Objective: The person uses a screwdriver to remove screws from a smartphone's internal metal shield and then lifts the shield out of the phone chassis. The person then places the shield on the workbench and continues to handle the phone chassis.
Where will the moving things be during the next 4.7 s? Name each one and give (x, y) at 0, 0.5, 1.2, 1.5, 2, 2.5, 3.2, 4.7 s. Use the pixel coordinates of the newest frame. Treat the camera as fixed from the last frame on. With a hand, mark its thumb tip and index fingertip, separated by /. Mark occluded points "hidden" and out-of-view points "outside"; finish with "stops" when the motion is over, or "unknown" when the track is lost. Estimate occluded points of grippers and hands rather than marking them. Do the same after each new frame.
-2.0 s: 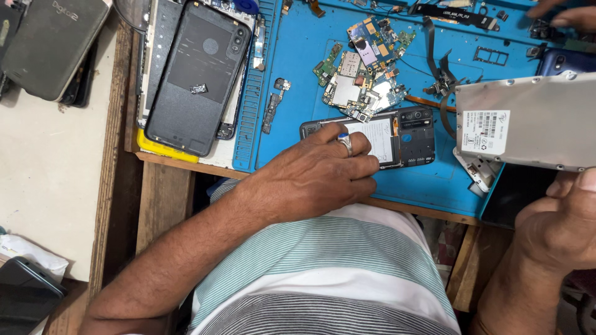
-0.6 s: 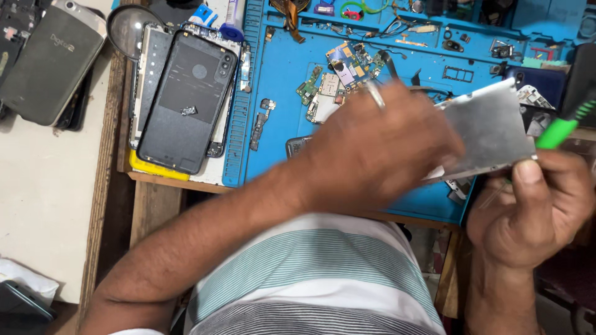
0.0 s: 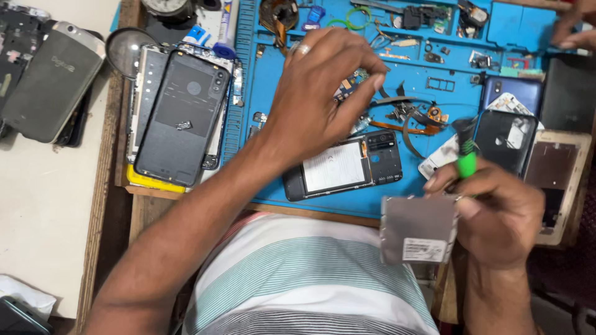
silver metal shield plate: (419, 229) (408, 222) (415, 217) (414, 216) (409, 207) (409, 203) (407, 201) (403, 208)
green and black screwdriver: (467, 165) (461, 167) (477, 168) (479, 165) (472, 158) (471, 156) (471, 154) (467, 161)
dark grey phone back cover: (183, 118) (183, 118) (189, 113) (157, 122) (192, 132) (117, 99) (128, 133) (142, 119)
bunch of phone circuit boards: (352, 98) (340, 114) (326, 110) (302, 104) (250, 99) stops
left hand: (378, 81)/(375, 71) (393, 70)/(378, 61) (335, 121)/(340, 100) (322, 106)/(321, 80) (209, 106)/(216, 48) (113, 51)/(120, 12) (196, 96)/(178, 49) (268, 133)/(271, 80)
right hand: (462, 200)/(453, 200) (447, 201)/(445, 199) (458, 201)/(457, 196) (460, 200)/(460, 197) (458, 195)/(453, 196) (457, 193)/(454, 194) (455, 191)/(455, 193) (448, 193)/(446, 193)

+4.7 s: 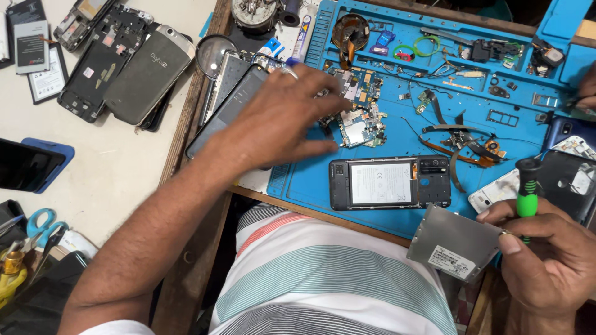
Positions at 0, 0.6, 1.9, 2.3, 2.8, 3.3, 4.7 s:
silver metal shield plate: (453, 244) (453, 243) (477, 262) (523, 275) (480, 267) (406, 217) (397, 192)
black phone chassis with white battery: (389, 182) (389, 182) (389, 182) (389, 182) (385, 167) (322, 78) (356, 124)
green and black screwdriver: (527, 205) (525, 205) (559, 217) outside (546, 226) (467, 187) (443, 330)
bunch of phone circuit boards: (356, 107) (353, 103) (356, 107) (334, 100) stops
left hand: (331, 151)/(342, 107) (357, 146)/(376, 116) (376, 94)/(377, 81) (390, 152)/(390, 113) (370, 199)/(397, 131) (325, 90)/(318, 25) (357, 162)/(359, 91)
right hand: (505, 235)/(502, 235) (499, 234)/(500, 233) (543, 259)/(535, 253) outside/(576, 267) (529, 258)/(526, 255) (446, 214)/(439, 207) outside/(436, 331)

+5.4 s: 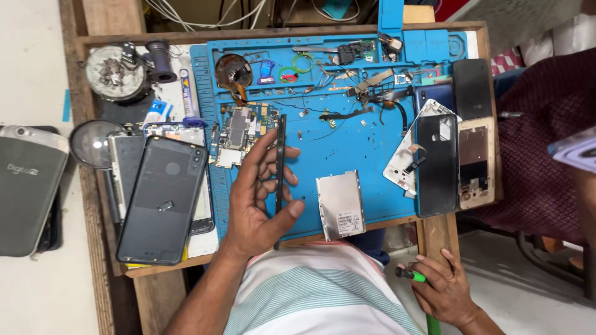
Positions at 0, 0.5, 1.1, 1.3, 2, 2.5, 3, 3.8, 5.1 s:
silver metal shield plate: (340, 205) (340, 205) (340, 205) (340, 205) (351, 199) (379, 175) (353, 199) (339, 200) (185, 181)
black phone chassis with white battery: (280, 179) (280, 188) (291, 187) (292, 191) (301, 198) (310, 198) (299, 192) stops
green and black screwdriver: (417, 276) (433, 266) (389, 209) (395, 202) (362, 171) stops
left hand: (300, 204)/(271, 132) (294, 207)/(268, 137) (302, 200)/(277, 137) (304, 206)/(276, 138) (326, 216)/(276, 152) (331, 220)/(293, 158) (355, 203)/(344, 169) (337, 191)/(337, 183) (190, 235)/(123, 186)
right hand: (413, 287)/(410, 282) (412, 273)/(410, 256) (362, 234)/(368, 209) (364, 223)/(370, 202) (330, 245)/(342, 198) (403, 182)/(405, 181) (386, 190)/(379, 189) (358, 184)/(353, 174) (360, 194)/(362, 177)

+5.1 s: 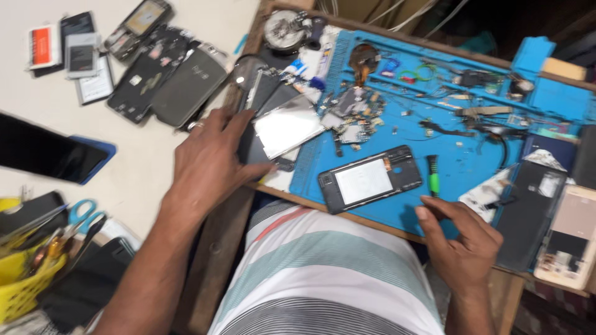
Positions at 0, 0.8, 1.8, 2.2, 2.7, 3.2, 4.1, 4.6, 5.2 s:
black phone chassis with white battery: (370, 179) (368, 190) (379, 173) (381, 175) (380, 179) (379, 164) (391, 195) (392, 187) (413, 206)
left hand: (268, 172)/(248, 111) (328, 219)/(324, 162) (347, 152)/(357, 126) (342, 150)/(358, 127) (338, 146)/(353, 128) (326, 137)/(339, 121) (357, 217)/(364, 202) (362, 203)/(363, 197) (378, 244)/(399, 199)
right hand: (418, 209)/(427, 196) (382, 214)/(390, 164) (419, 190)/(405, 172) (420, 191)/(407, 174) (424, 196)/(403, 178) (430, 206)/(407, 168) (453, 186)/(441, 172) (450, 190)/(438, 165) (432, 195)/(442, 196)

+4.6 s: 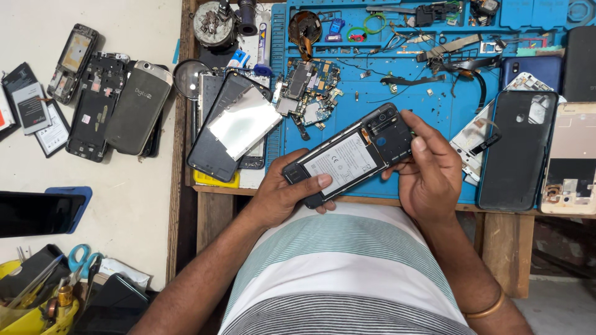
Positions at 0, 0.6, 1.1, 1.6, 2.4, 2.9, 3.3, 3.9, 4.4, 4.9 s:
black phone chassis with white battery: (349, 156) (371, 174) (373, 169) (324, 143) (307, 130) (312, 123) (316, 129) (319, 128) (320, 127) (316, 124)
left hand: (326, 179)/(331, 171) (349, 219)/(359, 168) (344, 218)/(339, 133) (303, 167)/(339, 142) (267, 125)/(336, 131) (271, 125)/(335, 125) (278, 126)/(337, 119) (279, 125)/(335, 120) (281, 124)/(337, 117) (277, 126)/(334, 114)
right hand: (420, 141)/(404, 116) (399, 152)/(410, 151) (396, 156)/(422, 116) (457, 170)/(472, 157) (368, 206)/(376, 191) (336, 195)/(343, 171) (343, 197)/(351, 177) (338, 199)/(349, 179) (342, 195)/(354, 179) (344, 190)/(356, 172)

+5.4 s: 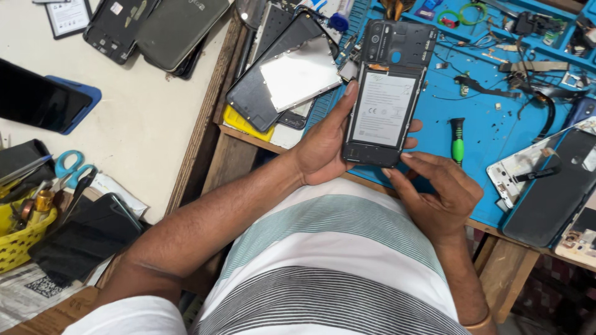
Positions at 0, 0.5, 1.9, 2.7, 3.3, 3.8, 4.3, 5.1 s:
black phone chassis with white battery: (388, 94) (388, 95) (387, 93) (394, 95) (396, 98) (397, 97) (393, 90) (346, 55)
green and black screwdriver: (457, 151) (457, 151) (457, 151) (457, 151) (457, 151) (457, 151) (457, 151) (470, 105)
left hand: (348, 84)/(406, 92) (346, 84)/(403, 94) (346, 89)/(401, 87) (354, 91)/(406, 102) (357, 90)/(409, 106) (358, 89)/(411, 106) (383, 114)/(392, 110) (342, 81)/(352, 45)
right hand: (388, 171)/(408, 157) (387, 172)/(407, 160) (391, 169)/(407, 154) (387, 175)/(406, 161) (387, 177)/(406, 163) (388, 178)/(408, 167) (446, 167)/(481, 143) (477, 105)/(467, 102)

